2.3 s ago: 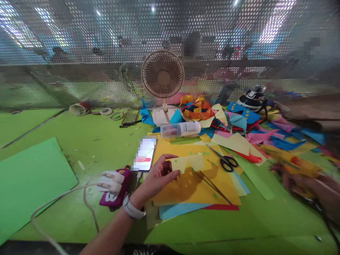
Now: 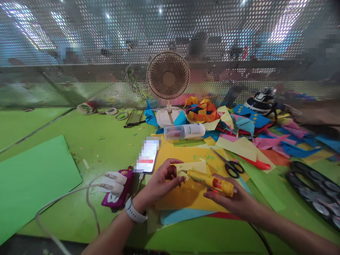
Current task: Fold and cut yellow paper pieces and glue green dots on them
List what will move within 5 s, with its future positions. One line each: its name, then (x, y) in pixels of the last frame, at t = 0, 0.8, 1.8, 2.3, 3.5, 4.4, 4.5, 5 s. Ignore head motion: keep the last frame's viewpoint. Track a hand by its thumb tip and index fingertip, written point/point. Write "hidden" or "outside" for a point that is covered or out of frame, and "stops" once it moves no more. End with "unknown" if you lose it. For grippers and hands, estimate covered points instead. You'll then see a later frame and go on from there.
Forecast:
pale yellow folded paper piece: (190, 169) (191, 169) (182, 155) (179, 152) (178, 153) (179, 153) (179, 154) (181, 156)
yellow hot glue gun: (211, 183) (211, 183) (283, 189) (314, 191) stops
metal tweezers: (219, 189) (219, 189) (219, 189) (219, 189) (242, 175) (216, 155) (216, 156) (225, 157)
left hand: (185, 179)/(183, 165) (184, 178)/(184, 165) (177, 165)/(171, 153) (174, 163)/(169, 151) (174, 162)/(168, 151) (174, 163)/(170, 152) (174, 163)/(170, 152) (177, 165)/(172, 156)

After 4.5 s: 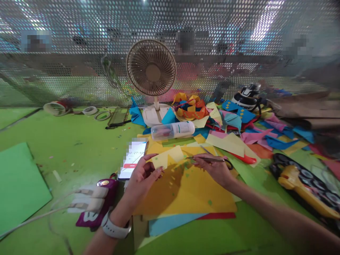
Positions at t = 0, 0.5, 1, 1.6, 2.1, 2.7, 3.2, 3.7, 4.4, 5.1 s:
pale yellow folded paper piece: (167, 157) (170, 160) (172, 168) (176, 173) (176, 169) (175, 168) stops
metal tweezers: (206, 159) (217, 160) (216, 166) (203, 176) (206, 179) (204, 180) (202, 174) (199, 170) stops
small green paper dot: hidden (187, 159) (180, 168) (168, 179) (171, 181) (170, 183) (171, 184) hidden hidden hidden
left hand: (162, 169)/(158, 156) (165, 171)/(160, 160) (171, 181)/(166, 172) (173, 187)/(170, 178) (170, 185)/(169, 177) (170, 183)/(168, 175) (171, 184)/(167, 175) (173, 185)/(168, 174) stops
right hand: (197, 159)/(194, 158) (205, 159)/(202, 158) (204, 166)/(200, 162) (191, 179)/(186, 176) (194, 181)/(189, 177) (191, 182)/(187, 180) (192, 175)/(189, 173) (192, 169)/(189, 170) (196, 167)/(192, 167) (194, 168)/(192, 169)

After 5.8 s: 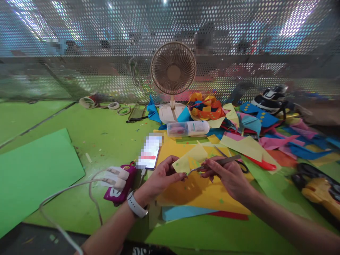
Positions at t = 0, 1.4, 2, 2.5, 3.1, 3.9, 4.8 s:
pale yellow folded paper piece: (190, 159) (190, 162) (188, 174) (189, 182) (188, 181) (188, 182) (189, 187)
metal tweezers: (215, 164) (216, 165) (218, 164) (215, 167) (214, 167) (215, 169) (213, 171)
left hand: (186, 175)/(183, 164) (187, 178)/(184, 168) (189, 188)/(187, 177) (192, 194)/(190, 182) (191, 192)/(190, 182) (189, 188)/(189, 181) (188, 189)/(191, 184)
right hand: (208, 163)/(205, 164) (208, 165)/(204, 165) (210, 164)/(206, 168) (206, 167)/(202, 173) (206, 167)/(203, 170) (205, 168)/(202, 171) (204, 171)/(201, 175)

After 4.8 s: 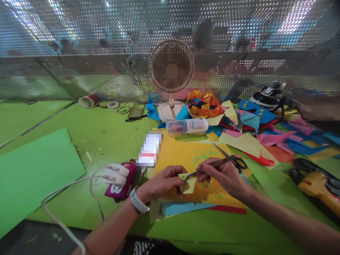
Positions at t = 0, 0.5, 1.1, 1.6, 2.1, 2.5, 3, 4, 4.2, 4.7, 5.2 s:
pale yellow folded paper piece: (188, 183) (188, 183) (189, 181) (189, 179) (192, 173) (192, 163) (193, 163) (190, 151) (189, 150) (191, 154) (193, 160)
yellow hot glue gun: (317, 187) (317, 187) (317, 187) (317, 187) (317, 187) (317, 187) (317, 187) (317, 187) (317, 187) (304, 178) (287, 168)
metal tweezers: (211, 166) (211, 167) (205, 164) (208, 167) (214, 167) (216, 160) (218, 161) (225, 179) stops
small green paper dot: hidden hidden hidden hidden hidden (190, 162) (190, 164) (180, 152) (179, 152) (180, 155) (182, 159)
left hand: (187, 184)/(190, 180) (187, 183)/(190, 181) (188, 184)/(190, 182) (192, 179)/(186, 178) (191, 176)/(189, 163) (188, 169)/(189, 168) (190, 173)/(187, 153) (182, 161)/(176, 146) (183, 161)/(176, 146) (183, 164)/(177, 148) (184, 168)/(181, 151)
right hand: (202, 167)/(200, 171) (202, 167)/(200, 172) (199, 171)/(191, 166) (201, 170)/(194, 166) (203, 167)/(197, 162) (205, 159)/(201, 153) (204, 162)/(200, 155) (246, 172)/(233, 166) (270, 172)/(258, 165) unknown

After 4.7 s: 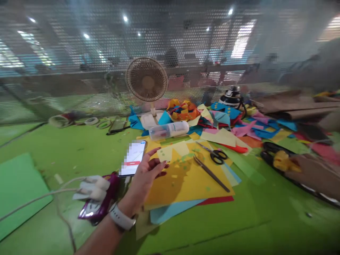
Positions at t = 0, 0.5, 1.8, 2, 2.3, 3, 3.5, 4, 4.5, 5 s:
pale yellow folded paper piece: (173, 152) (175, 157) (179, 159) (179, 159) (178, 159) (178, 159) (177, 159) (177, 159) (175, 159) (175, 154)
yellow hot glue gun: (270, 155) (253, 148) (199, 168) (198, 168) (198, 168) (198, 169) (198, 170) (197, 170) (196, 175) (236, 170)
small green paper dot: (163, 154) (165, 158) (169, 161) (169, 160) (169, 160) (169, 160) (169, 160) (169, 160) (167, 158) (165, 156)
left hand: (166, 162)/(160, 149) (168, 166)/(164, 152) (170, 169)/(166, 153) (170, 170)/(167, 154) (170, 169)/(167, 153) (171, 169)/(167, 153) (170, 169)/(166, 153) (170, 169)/(165, 154) (169, 169)/(167, 154) (166, 163)/(160, 150)

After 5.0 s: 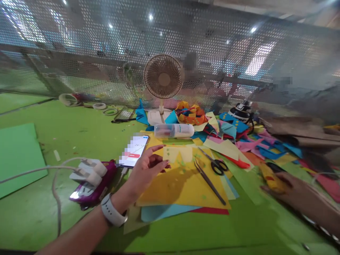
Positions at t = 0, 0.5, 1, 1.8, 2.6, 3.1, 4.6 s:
pale yellow folded paper piece: (178, 154) (173, 150) (172, 149) (171, 149) (172, 149) (173, 150) (176, 153)
yellow hot glue gun: (242, 183) (282, 187) stops
metal tweezers: (210, 182) (210, 182) (221, 177) (209, 165) (208, 173) stops
small green paper dot: (168, 154) (163, 150) (162, 149) (161, 149) (162, 149) (162, 150) (166, 153)
left hand: (168, 161)/(164, 148) (164, 158)/(160, 144) (163, 157)/(159, 145) (163, 156)/(158, 144) (163, 156)/(159, 145) (165, 157)/(159, 146) (168, 159)/(162, 149)

